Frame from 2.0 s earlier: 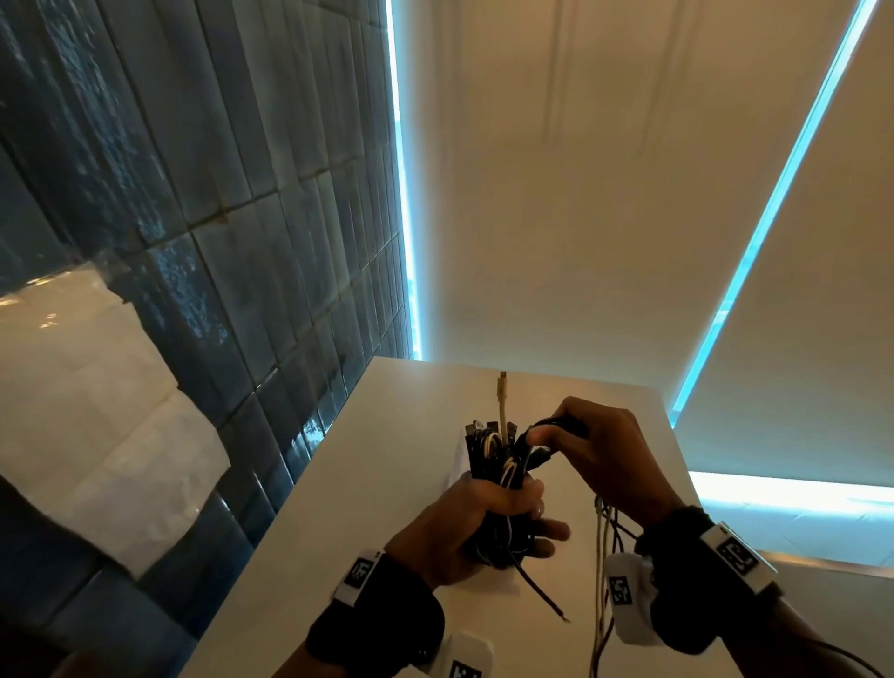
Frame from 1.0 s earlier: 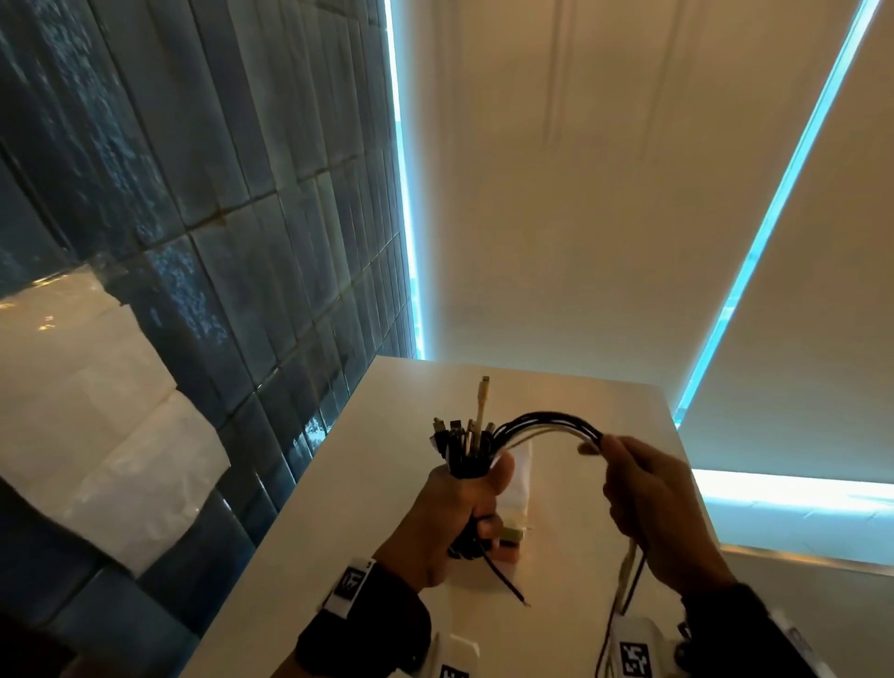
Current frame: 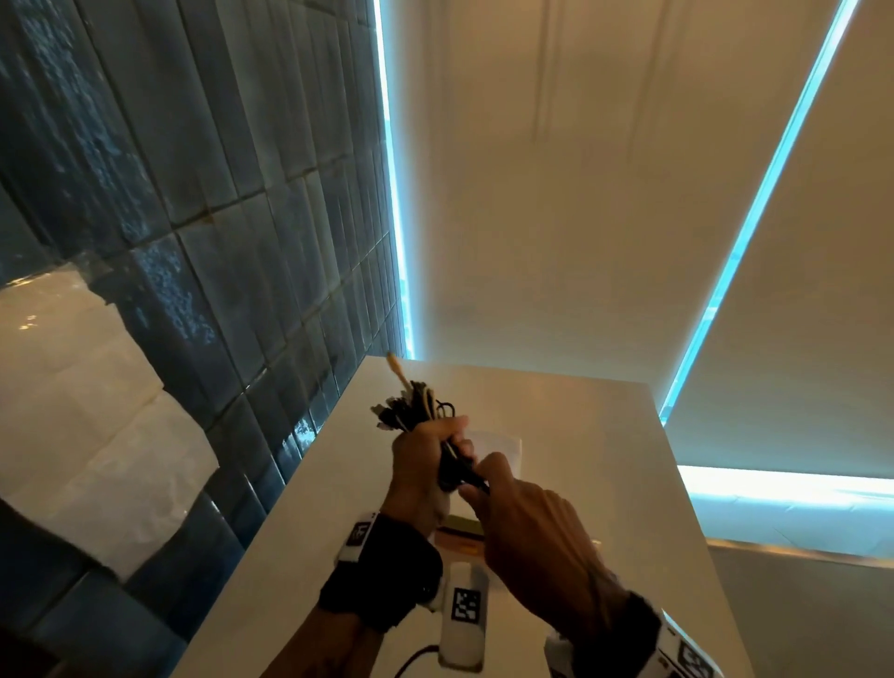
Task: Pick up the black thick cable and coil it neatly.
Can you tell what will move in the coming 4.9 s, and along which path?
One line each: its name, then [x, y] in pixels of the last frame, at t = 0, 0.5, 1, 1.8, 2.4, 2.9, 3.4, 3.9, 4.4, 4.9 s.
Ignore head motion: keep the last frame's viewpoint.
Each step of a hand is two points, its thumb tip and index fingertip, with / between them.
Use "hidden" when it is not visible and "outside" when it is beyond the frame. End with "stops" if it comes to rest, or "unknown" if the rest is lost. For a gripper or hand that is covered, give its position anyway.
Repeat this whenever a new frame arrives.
bundle of black and white cables: [433, 431] [430, 429] [421, 440] [449, 467] [475, 500] [452, 486] [465, 474] [461, 474] [433, 437] [409, 422]
left hand: [469, 422]/[450, 431] [466, 410]/[451, 430] [452, 415]/[438, 426] [490, 473]/[473, 459] [521, 521]/[529, 493] [494, 491]/[483, 494] [504, 454]/[489, 478] [471, 416]/[500, 427] [465, 423]/[462, 442] [441, 424]/[414, 434]
right hand: [464, 489]/[469, 475] [486, 547]/[466, 527] [474, 532]/[489, 587] [496, 474]/[509, 509] [508, 474]/[510, 490] [581, 445]/[556, 466] [551, 419]/[532, 427] [479, 465]/[455, 452] [471, 466]/[479, 481] [534, 550]/[490, 529]

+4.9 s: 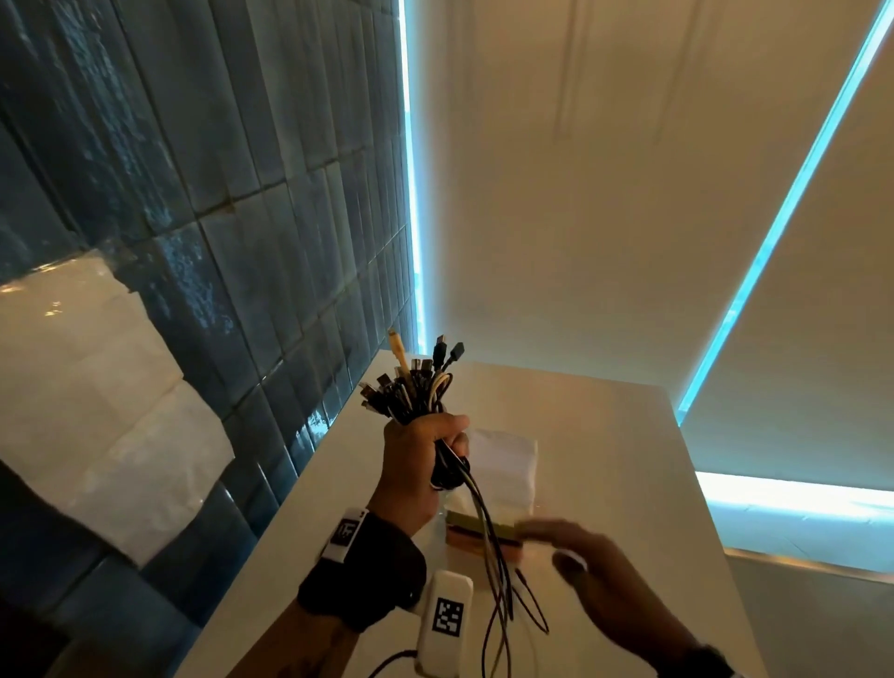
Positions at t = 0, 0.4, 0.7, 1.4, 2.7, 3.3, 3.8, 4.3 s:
bundle of black and white cables: [430, 422] [449, 428] [459, 437] [476, 505] [470, 502] [471, 501] [432, 432] [424, 433]
left hand: [462, 424]/[436, 435] [482, 422]/[479, 432] [490, 413]/[487, 433] [509, 537]/[518, 521] [511, 479]/[504, 490] [492, 441]/[512, 474] [465, 408]/[449, 421] [459, 418]/[441, 416]
right hand: [555, 558]/[511, 534] [519, 488]/[501, 527] [478, 532]/[470, 562] [546, 504]/[564, 533] [589, 447]/[562, 462] [476, 503]/[477, 501] [493, 526]/[481, 544] [540, 517]/[528, 483]

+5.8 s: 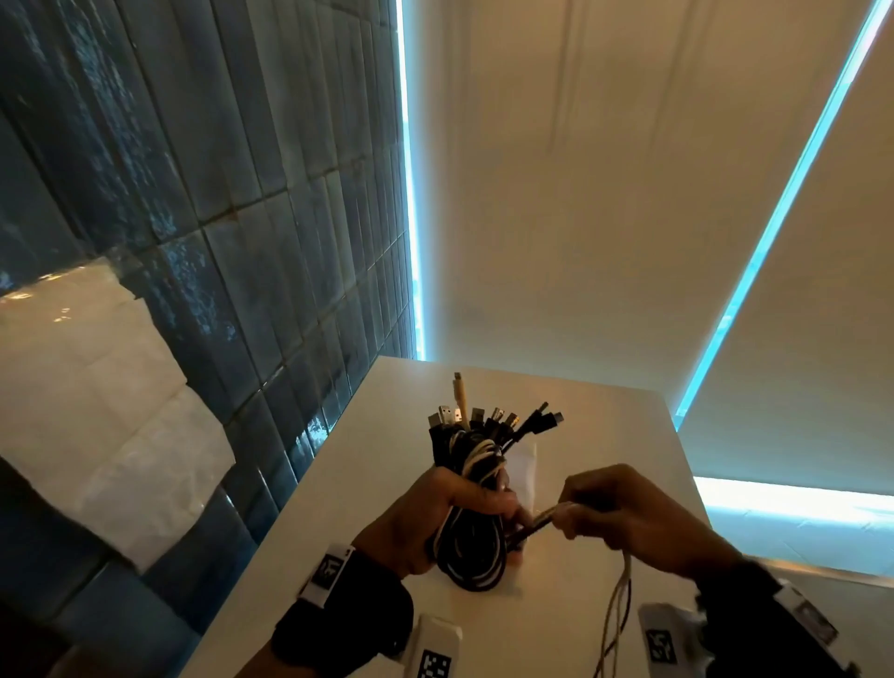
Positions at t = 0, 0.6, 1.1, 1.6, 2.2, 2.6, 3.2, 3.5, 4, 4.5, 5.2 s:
bundle of black and white cables: [471, 500] [490, 520] [485, 526] [474, 509] [481, 497] [463, 473] [431, 443] [433, 445] [442, 502] [477, 537] [481, 537]
left hand: [511, 504]/[510, 496] [533, 530]/[536, 501] [524, 518]/[529, 513] [524, 482]/[504, 496] [500, 438]/[525, 460] [494, 451]/[488, 452] [460, 435]/[455, 425] [459, 427]/[458, 425] [477, 502]/[477, 476] [510, 539]/[536, 521] [517, 539]/[521, 521]
right hand: [549, 515]/[570, 539] [544, 486]/[555, 476] [583, 446]/[569, 476] [578, 469]/[562, 466] [494, 476]/[483, 477] [494, 479]/[517, 502] [502, 488]/[479, 520] [447, 550]/[435, 589] [523, 540]/[553, 577] [531, 467]/[536, 491] [560, 462]/[562, 486]

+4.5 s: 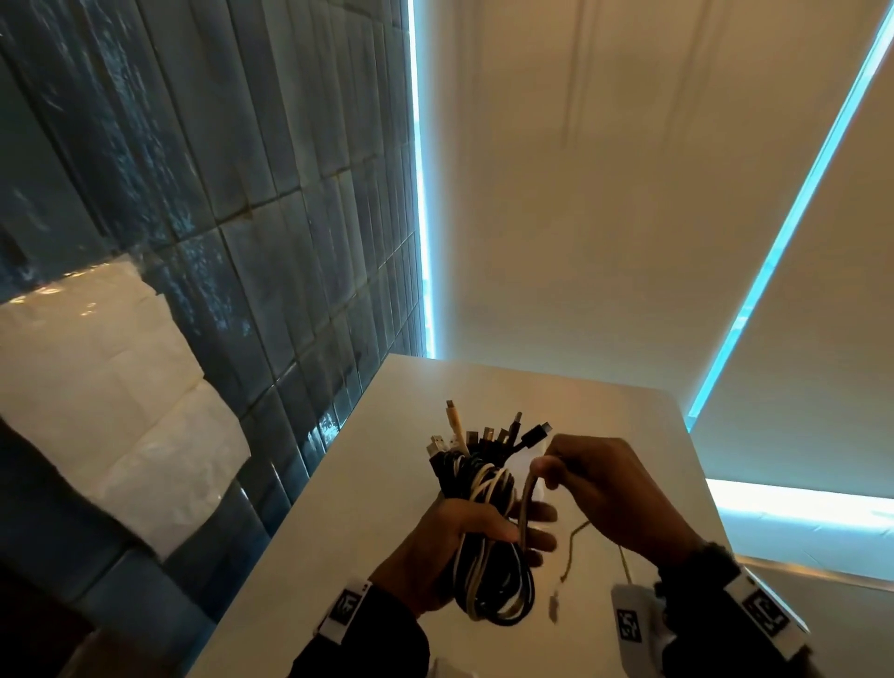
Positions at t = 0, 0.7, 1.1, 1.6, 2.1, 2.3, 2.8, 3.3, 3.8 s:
bundle of black and white cables: [486, 528] [490, 529] [465, 510] [473, 501] [415, 446] [424, 455] [473, 521] [494, 528] [487, 506]
left hand: [519, 532]/[544, 514] [525, 531]/[530, 513] [505, 500]/[498, 486] [493, 448]/[511, 473] [440, 433]/[434, 443] [454, 438]/[442, 430] [512, 527]/[518, 500] [528, 528]/[547, 512] [518, 512]/[511, 476]
right hand: [540, 460]/[545, 485] [569, 456]/[571, 481] [583, 467]/[567, 476] [491, 488]/[491, 500] [491, 524]/[485, 548] [484, 556]/[481, 595] [529, 552]/[539, 582] [522, 495]/[532, 475] [510, 509]/[500, 452]

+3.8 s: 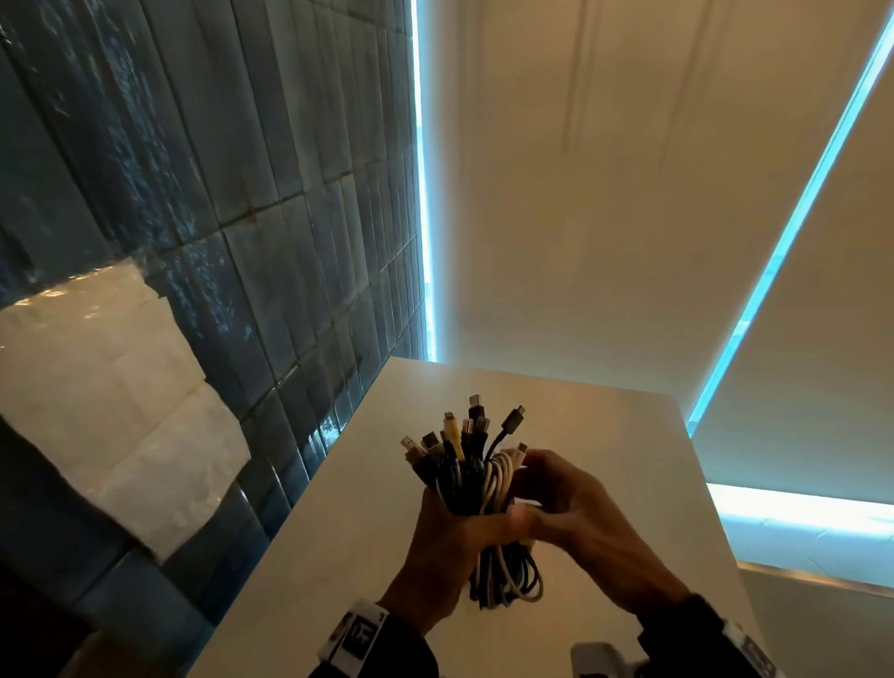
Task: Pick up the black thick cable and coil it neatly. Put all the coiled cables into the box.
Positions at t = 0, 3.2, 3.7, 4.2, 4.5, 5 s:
bundle of black and white cables: [486, 510] hidden hidden hidden [481, 584] [478, 578]

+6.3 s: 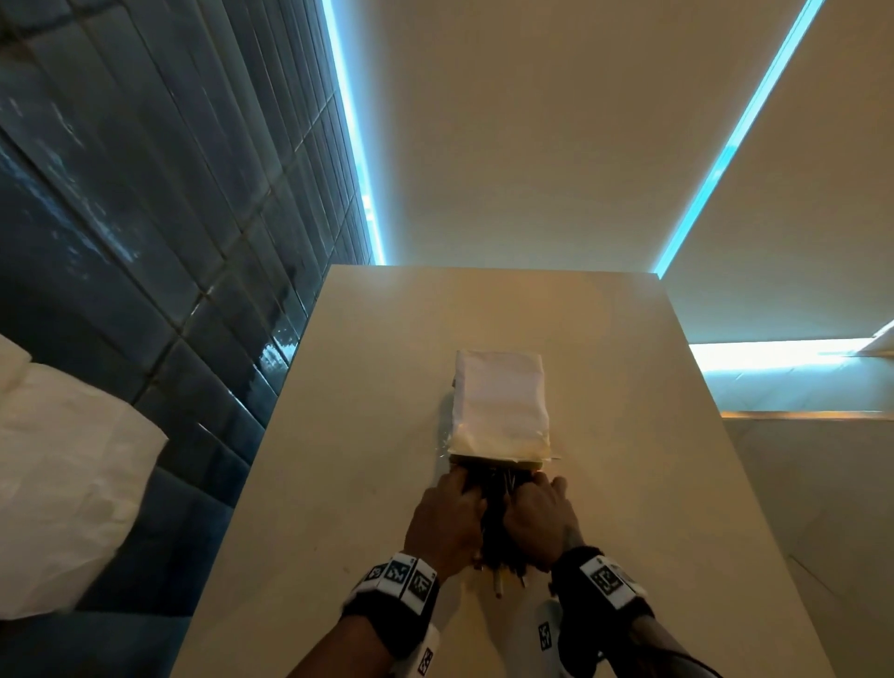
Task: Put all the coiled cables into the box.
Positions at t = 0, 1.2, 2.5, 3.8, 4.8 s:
left hand: [487, 496]/[484, 486] [468, 469]/[467, 479] [475, 508]/[469, 498] [468, 539]/[464, 520] [463, 528]/[450, 525]
right hand: [512, 497]/[515, 515] [507, 476]/[513, 488] [516, 505]/[535, 521] [531, 575]/[535, 550] [508, 546]/[524, 551]

